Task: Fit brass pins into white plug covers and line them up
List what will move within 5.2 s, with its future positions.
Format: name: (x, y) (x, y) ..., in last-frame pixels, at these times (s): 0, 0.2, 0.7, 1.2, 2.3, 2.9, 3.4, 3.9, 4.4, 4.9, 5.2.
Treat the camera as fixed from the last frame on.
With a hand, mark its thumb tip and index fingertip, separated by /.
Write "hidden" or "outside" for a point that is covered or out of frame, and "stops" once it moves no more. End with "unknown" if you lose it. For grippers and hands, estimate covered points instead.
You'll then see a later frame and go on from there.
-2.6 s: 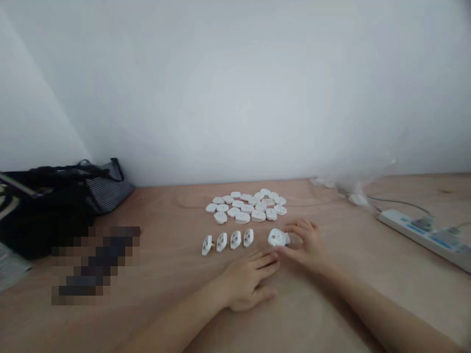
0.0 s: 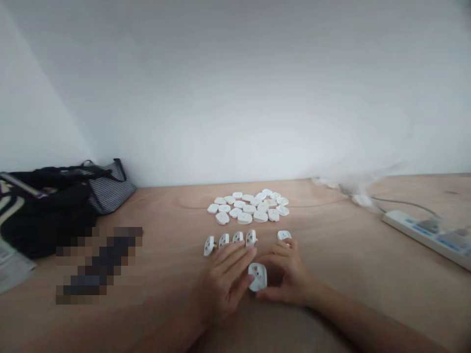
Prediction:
white plug cover: (258, 277) (257, 276) (251, 272) (249, 271) (252, 271) (251, 271) (256, 272) (264, 237) stops
white plug cover: (284, 235) (284, 235) (284, 235) (284, 235) (284, 235) (284, 235) (284, 235) (284, 238) (284, 240) (275, 268) (267, 272)
left hand: (252, 278)/(257, 253) (259, 302)/(258, 259) (250, 286)/(250, 254) (245, 281)/(249, 255) (255, 283)/(253, 260) (255, 281)/(252, 260) (261, 293)/(251, 258) (253, 284)/(259, 265) (257, 290)/(267, 266) (258, 284)/(263, 283) (250, 270)/(253, 275)
right hand: (256, 301)/(255, 268) (257, 300)/(254, 265) (259, 301)/(257, 265) (262, 272)/(259, 273) (263, 267)/(261, 271) (259, 278)/(255, 265) (257, 292)/(256, 263) (264, 245)/(262, 229) (283, 249)/(279, 233) (276, 289)/(266, 259) (270, 292)/(266, 266)

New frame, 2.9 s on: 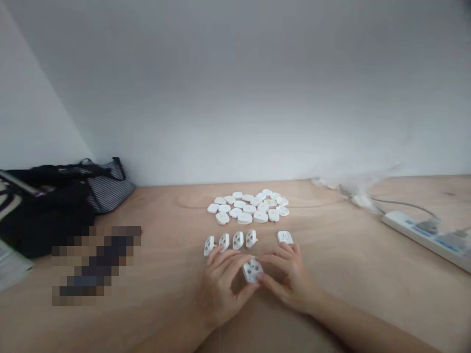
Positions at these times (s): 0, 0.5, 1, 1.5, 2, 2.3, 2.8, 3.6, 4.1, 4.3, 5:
white plug cover: (252, 271) (257, 272) (264, 237) stops
white plug cover: (285, 237) (285, 237) (285, 239) (285, 240) (276, 268) (268, 272) (262, 276) (262, 276) (264, 274) (264, 274) (272, 263)
left hand: (256, 281)/(253, 260) (261, 293)/(251, 258) (253, 285)/(260, 265) (257, 290)/(267, 266) (259, 284)/(264, 283) (250, 270)/(254, 275) (251, 277)/(259, 279) (253, 278)/(259, 275) (257, 286)/(265, 275) (256, 286)/(263, 272) (253, 283)/(258, 262)
right hand: (260, 278)/(256, 265) (258, 292)/(256, 263) (265, 245)/(262, 229) (284, 249)/(280, 233) (277, 290)/(267, 259) (271, 292)/(266, 266) (262, 297)/(259, 269) (262, 299)/(258, 271) (263, 295)/(261, 270) (264, 293)/(263, 269) (272, 279)/(269, 257)

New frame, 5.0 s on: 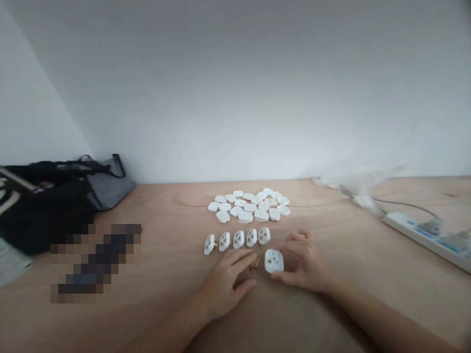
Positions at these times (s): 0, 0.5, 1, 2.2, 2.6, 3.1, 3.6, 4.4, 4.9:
white plug cover: (274, 261) (271, 267) (265, 278) (261, 276) (254, 271) (251, 269) (254, 272) (257, 272) (265, 265)
brass pin: (257, 264) (257, 264) hidden hidden hidden (263, 272) (272, 258) (261, 273) hidden
left hand: (254, 281)/(259, 260) (246, 267)/(249, 272) (251, 272)/(259, 274) (264, 301)/(264, 257) (254, 285)/(255, 259) (248, 280)/(252, 258) (250, 286)/(255, 262) (260, 287)/(258, 263) (262, 288)/(258, 259)
right hand: (273, 277)/(271, 255) (272, 285)/(267, 262) (267, 299)/(260, 270) (266, 298)/(263, 248) (264, 304)/(257, 257) (268, 273)/(262, 276) (272, 258)/(272, 266) (261, 277)/(260, 257) (269, 282)/(265, 255)

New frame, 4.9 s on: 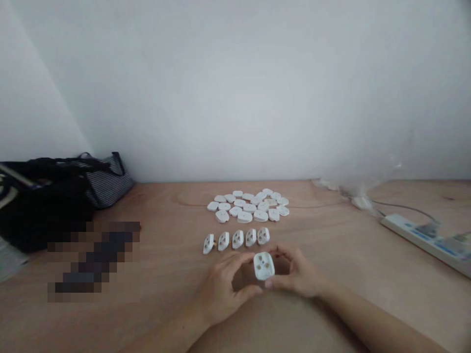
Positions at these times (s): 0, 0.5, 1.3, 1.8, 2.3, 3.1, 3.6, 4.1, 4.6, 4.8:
white plug cover: (208, 243) (208, 243) (208, 243) (207, 244) (223, 254) (250, 264) (209, 241) (209, 244) (217, 244) (217, 244)
white plug cover: (224, 240) (224, 240) (224, 240) (224, 240) (224, 240) (224, 240) (224, 240) (224, 240) (227, 242) (253, 258)
white plug cover: (263, 266) (275, 235) stops
left hand: (260, 289)/(257, 259) (253, 289)/(257, 267) (253, 306)/(260, 262) (220, 253)/(223, 236) (228, 267)/(230, 244) (260, 282)/(252, 257) (217, 252)/(215, 231) (215, 254)/(219, 230) (234, 256)/(239, 235) (255, 271)/(255, 248)
right hand: (267, 283)/(263, 256) (275, 244)/(274, 229) (272, 299)/(255, 264) (273, 299)/(257, 265) (274, 298)/(258, 265) (276, 294)/(260, 257) (275, 294)/(261, 260) (276, 295)/(261, 261) (277, 296)/(261, 261) (280, 290)/(265, 255)

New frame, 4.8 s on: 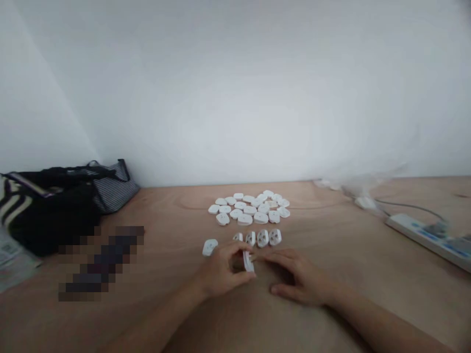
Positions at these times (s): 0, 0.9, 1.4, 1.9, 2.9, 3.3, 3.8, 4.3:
white plug cover: (248, 262) (262, 271) (224, 242) stops
white plug cover: (238, 238) (238, 238) (238, 238) (238, 238) (232, 272) (227, 261) (228, 254) (239, 240)
left hand: (252, 274)/(252, 252) (267, 286)/(267, 264) (228, 251)/(229, 231) (236, 258)/(238, 231) (233, 284)/(238, 266) (229, 272)/(229, 257) (230, 265)/(231, 241) (238, 254)/(247, 229)
right hand: (277, 293)/(262, 258) (278, 282)/(265, 256) stops

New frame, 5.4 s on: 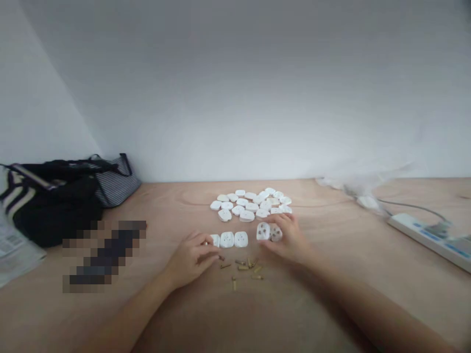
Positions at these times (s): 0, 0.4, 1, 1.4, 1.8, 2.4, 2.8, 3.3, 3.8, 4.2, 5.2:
white plug cover: (263, 231) (277, 259) (271, 264) (274, 257) (273, 263) (268, 261) (265, 271) (264, 270) (260, 276) (270, 247) (254, 238)
left hand: (217, 254)/(221, 255) (223, 267)/(221, 266) (238, 289)/(228, 273) (237, 279)/(229, 271) (237, 280)/(233, 268) (249, 270)/(251, 271) (256, 278)/(256, 273) (259, 282)/(259, 276) (255, 277)/(254, 280) (245, 276)/(244, 274) (233, 265)/(238, 246)
right hand: (262, 242)/(262, 226) (281, 272)/(272, 253) (272, 278)/(265, 251) (276, 269)/(267, 242) (277, 279)/(275, 259) (271, 277)/(264, 248) (267, 288)/(282, 274) (268, 286)/(269, 267) (263, 292)/(255, 267) (271, 257)/(267, 240) (266, 243)/(264, 228)

